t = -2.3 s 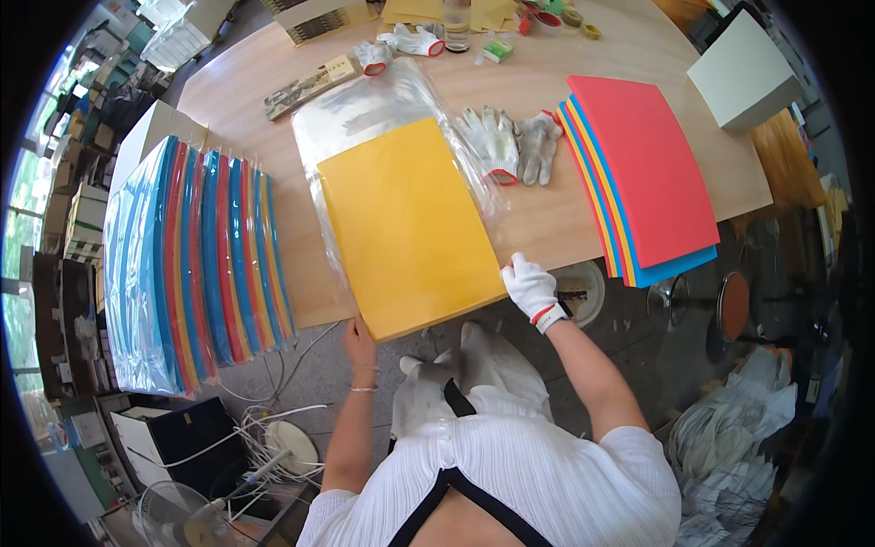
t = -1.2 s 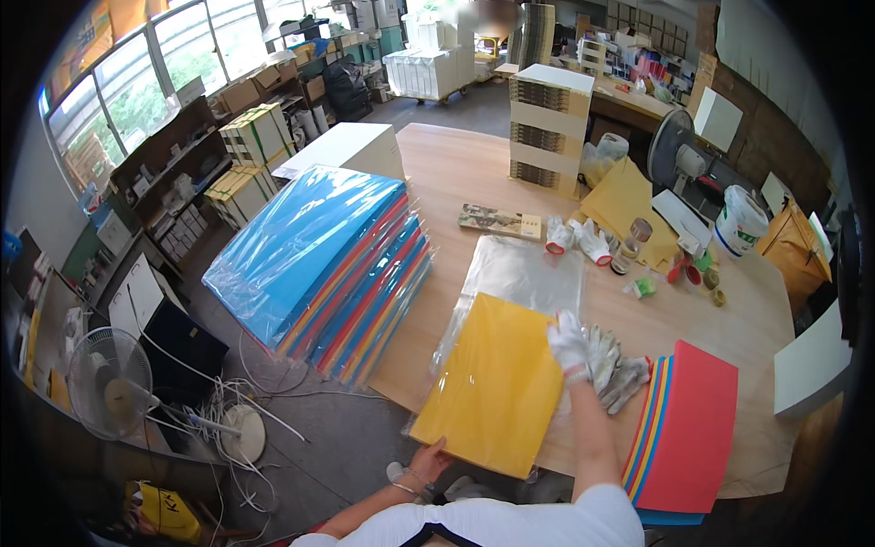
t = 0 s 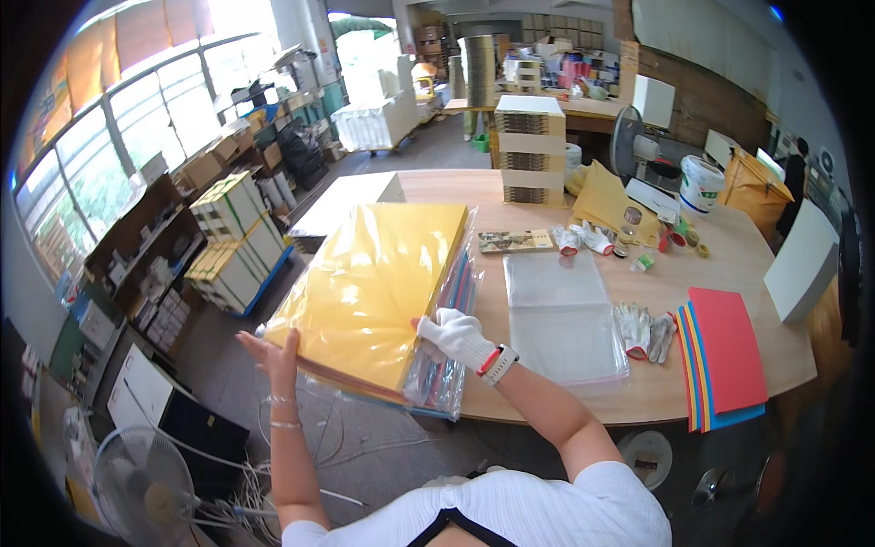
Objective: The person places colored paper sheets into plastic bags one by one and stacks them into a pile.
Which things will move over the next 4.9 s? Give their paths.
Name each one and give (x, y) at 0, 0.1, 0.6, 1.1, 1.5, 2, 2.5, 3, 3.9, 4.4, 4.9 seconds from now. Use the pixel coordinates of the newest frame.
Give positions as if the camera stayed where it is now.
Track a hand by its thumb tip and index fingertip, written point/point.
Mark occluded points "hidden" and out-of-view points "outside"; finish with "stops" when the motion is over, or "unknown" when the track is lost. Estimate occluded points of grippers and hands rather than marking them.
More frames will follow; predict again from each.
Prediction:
stack of red paper sheets: (729, 347) (729, 347) (729, 347) (738, 340) (736, 376) (681, 448) (592, 454) (596, 436) (596, 389) (579, 386) (573, 402)
clear plastic bag: (565, 321) (565, 321) (565, 321) (565, 321) (565, 321) (565, 321) (569, 329) (566, 328) (565, 318) (559, 318) (570, 360)
white work glove with red cuff: (633, 330) (633, 330) (633, 330) (633, 330) (633, 330) (633, 330) (633, 330) (633, 330) (633, 330) (638, 321) (646, 380)
left hand: (296, 328)/(252, 320) (315, 320)/(277, 293) (346, 351)/(333, 308) (610, 410)/(614, 401) (699, 391)/(699, 397) (638, 482)/(649, 468) (547, 372)/(542, 370) (526, 374)/(523, 364) (552, 353)/(547, 348) (542, 343)/(534, 336) (543, 388)/(536, 379)
right hand: (418, 318)/(431, 335) (421, 318)/(434, 335) (651, 416)/(651, 419) (728, 406)/(747, 385) (724, 446)/(735, 434) (708, 465)/(701, 475) (642, 449)/(643, 459) (640, 419)/(638, 428) (641, 369)/(646, 380) (605, 333)/(606, 324) (618, 395)/(617, 405)

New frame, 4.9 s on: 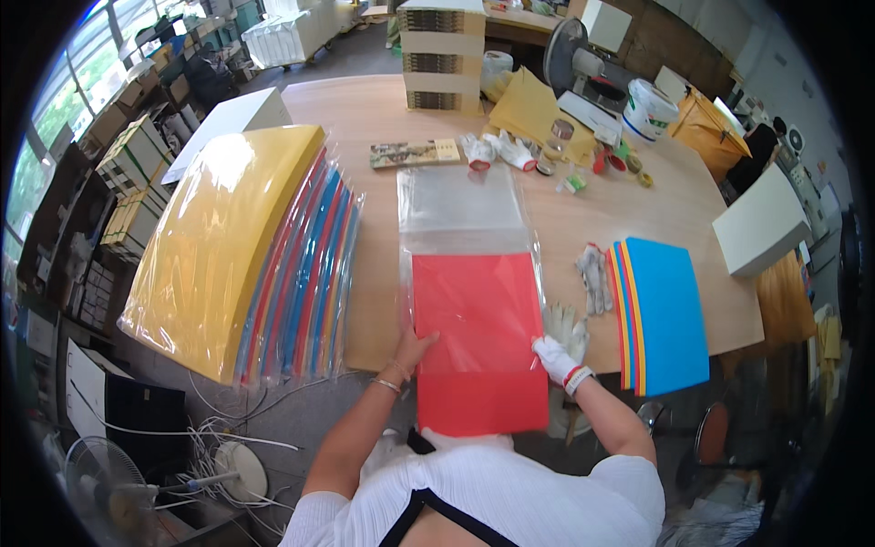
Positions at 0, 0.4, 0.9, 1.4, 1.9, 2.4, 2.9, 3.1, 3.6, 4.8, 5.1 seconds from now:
stack of red paper sheets: (479, 342) (469, 310) (476, 322) (475, 304) (467, 311) (471, 313) (468, 313) (467, 314) (470, 314) (244, 226) (195, 249)
clear plastic bag: (472, 294) (466, 283) (477, 317) (476, 302) (467, 315) (470, 321) (468, 322) (468, 321) (470, 314) (243, 227) (195, 249)
left hand: (438, 330)/(431, 318) (428, 324)/(418, 306) (435, 409)/(420, 393) (436, 388)/(425, 374) (425, 413)/(419, 416) (412, 431)/(425, 439) (401, 431)/(407, 430) (397, 416)/(400, 402) (395, 384)/(397, 390) (140, 322)/(141, 289) (131, 298)/(138, 274)
right hand: (532, 336)/(531, 346) (531, 333)/(539, 315) (533, 404)/(540, 400) (538, 381)/(542, 378) (553, 407)/(553, 413) (421, 441)/(425, 438) (594, 468)/(601, 459) (557, 404)/(560, 388) (539, 368)/(538, 369) (368, 342)/(361, 322) (225, 345)/(230, 346)

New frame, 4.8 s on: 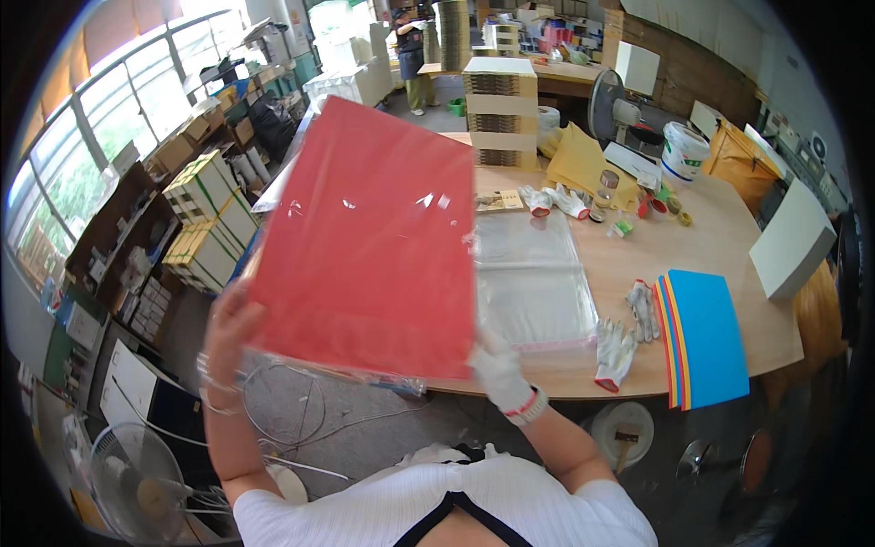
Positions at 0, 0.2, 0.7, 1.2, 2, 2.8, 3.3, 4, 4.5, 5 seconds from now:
stack of red paper sheets: (372, 243) (314, 262) (326, 251) stops
clear plastic bag: (372, 243) (314, 262) (326, 251) stops
stack of blue paper sheets: (708, 335) (708, 335) (708, 335) (705, 343) (703, 334) (703, 334) (708, 318) (694, 357) (694, 360) (671, 407)
left hand: (259, 311)/(262, 284) (225, 301)/(231, 284) (283, 294)/(285, 261) (326, 364)/(301, 312) (472, 438)/(475, 421) (482, 429)/(490, 415) (680, 370)/(682, 378) (687, 356)/(681, 351) (687, 352)/(681, 342) (624, 457)/(650, 438)
right hand: (462, 346)/(455, 332) (340, 339)/(338, 344) (516, 370)/(514, 371) (689, 411)/(699, 404) (693, 405)/(702, 399) (686, 404)/(697, 385) (728, 372)/(728, 370) (733, 369)/(737, 379) (730, 349)/(724, 363) (717, 401)/(716, 416)

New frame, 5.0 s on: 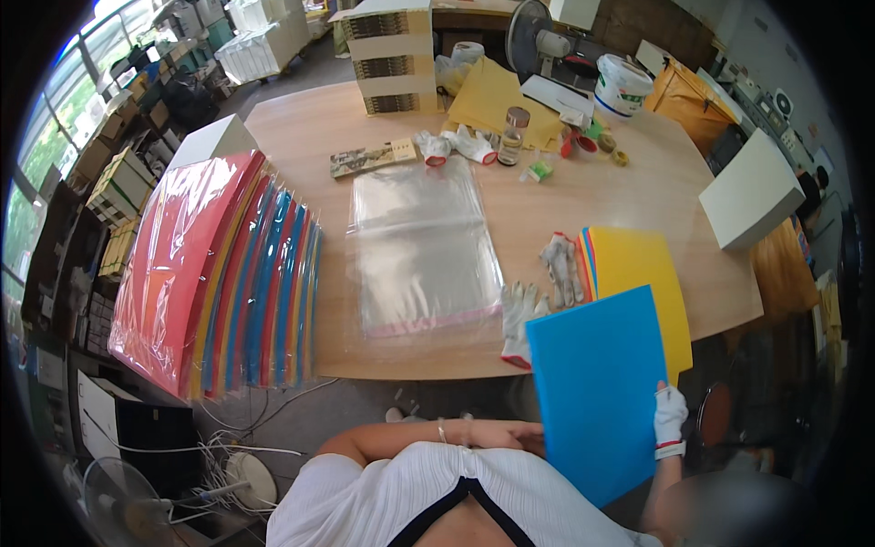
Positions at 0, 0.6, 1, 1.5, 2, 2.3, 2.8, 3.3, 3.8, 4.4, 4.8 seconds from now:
stack of blue paper sheets: (602, 390) (475, 421) (468, 391) (471, 369) (475, 357) (483, 348) (462, 355) (452, 330) (445, 319) (443, 340) (435, 327)
clear plastic bag: (424, 253) (423, 252) (418, 253) (421, 256) (409, 250) (405, 258) (397, 260) (425, 249) (426, 259) (432, 286) (433, 311)
white work glove with red cuff: (521, 321) (521, 321) (521, 321) (521, 321) (521, 321) (521, 321) (521, 321) (521, 321) (565, 299) (552, 318) (552, 318)
left hand: (530, 462)/(567, 436) (408, 320)/(402, 320) (381, 338)/(380, 329) (371, 326)/(376, 335) (368, 343)/(362, 331) (371, 340)/(342, 315) (389, 376)/(366, 344) (389, 285)/(384, 286) (383, 275)/(380, 271) (392, 331)/(385, 327) (388, 371)/(380, 358)
right hand: (660, 383)/(659, 398) (532, 410)/(540, 420) (513, 373)/(522, 381) (521, 351)/(527, 361) (529, 347)/(538, 355) (549, 354)/(543, 350) (533, 345)/(539, 355) (507, 311)/(522, 296) (521, 256)/(525, 252) (499, 325)/(498, 332) (493, 368)/(495, 362)

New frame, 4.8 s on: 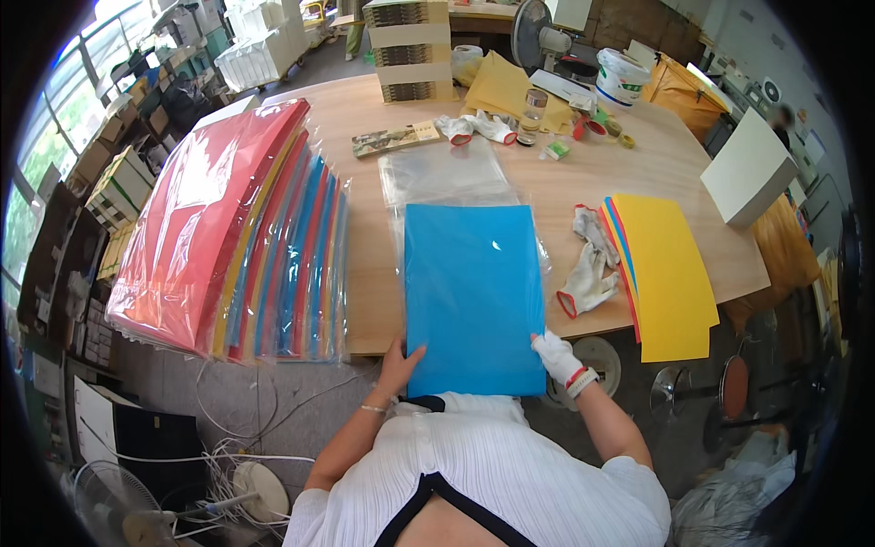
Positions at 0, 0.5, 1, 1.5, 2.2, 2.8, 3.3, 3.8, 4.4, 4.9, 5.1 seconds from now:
stack of blue paper sheets: (473, 298) (473, 289) (479, 280) (482, 287) (474, 288) (469, 288) (465, 293) (469, 277) (251, 181) (224, 207) (203, 214)
clear plastic bag: (472, 280) (473, 285) (479, 280) (481, 294) (474, 296) (469, 296) (465, 293) (469, 277) (251, 181) (224, 207) (203, 214)
left hand: (426, 348)/(414, 337) (430, 379)/(410, 369) (434, 367)/(432, 364) (434, 404)/(436, 411) (418, 412)/(434, 420) (416, 409)/(422, 399) (402, 363)/(401, 371) (434, 323)/(431, 320) (119, 300)/(122, 266) (115, 285)/(106, 266) (99, 342)/(74, 319)
right hand: (535, 337)/(534, 334) (538, 363)/(545, 363) (548, 347)/(551, 349) (575, 375)/(577, 380) (676, 408)/(668, 404) (560, 377)/(559, 372) (552, 337)/(558, 338) (537, 327)/(542, 336) (366, 283)/(378, 230) (259, 272)/(251, 260) (486, 335)/(494, 322)

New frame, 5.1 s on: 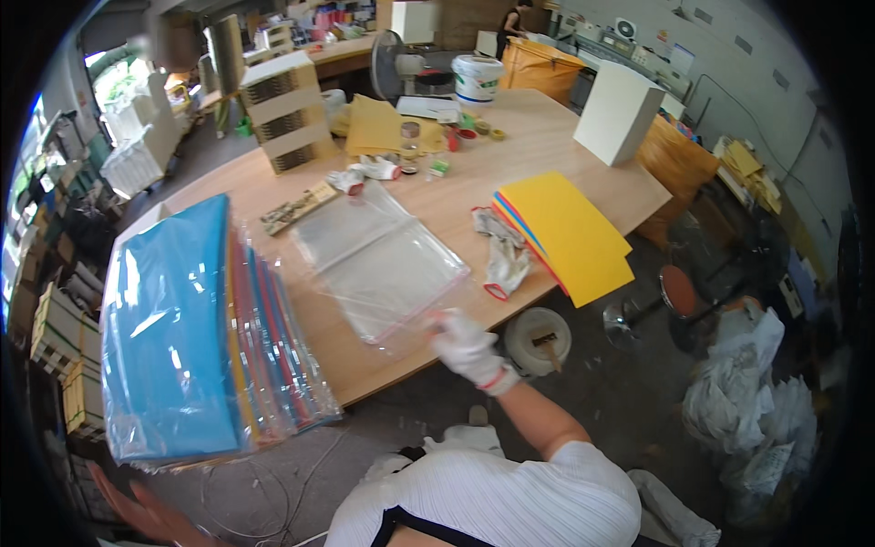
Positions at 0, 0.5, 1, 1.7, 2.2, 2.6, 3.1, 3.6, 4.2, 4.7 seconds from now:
stack of yellow paper sheets: (567, 235) (561, 224) stops
left hand: (132, 492)/(99, 480) (389, 391)/(396, 384) (338, 365)/(341, 356) (422, 406)/(424, 401) (408, 415)/(411, 410) stops
right hand: (439, 340)/(440, 328) (598, 274)/(599, 272) (582, 290)/(586, 278) (583, 284)/(587, 269) stops

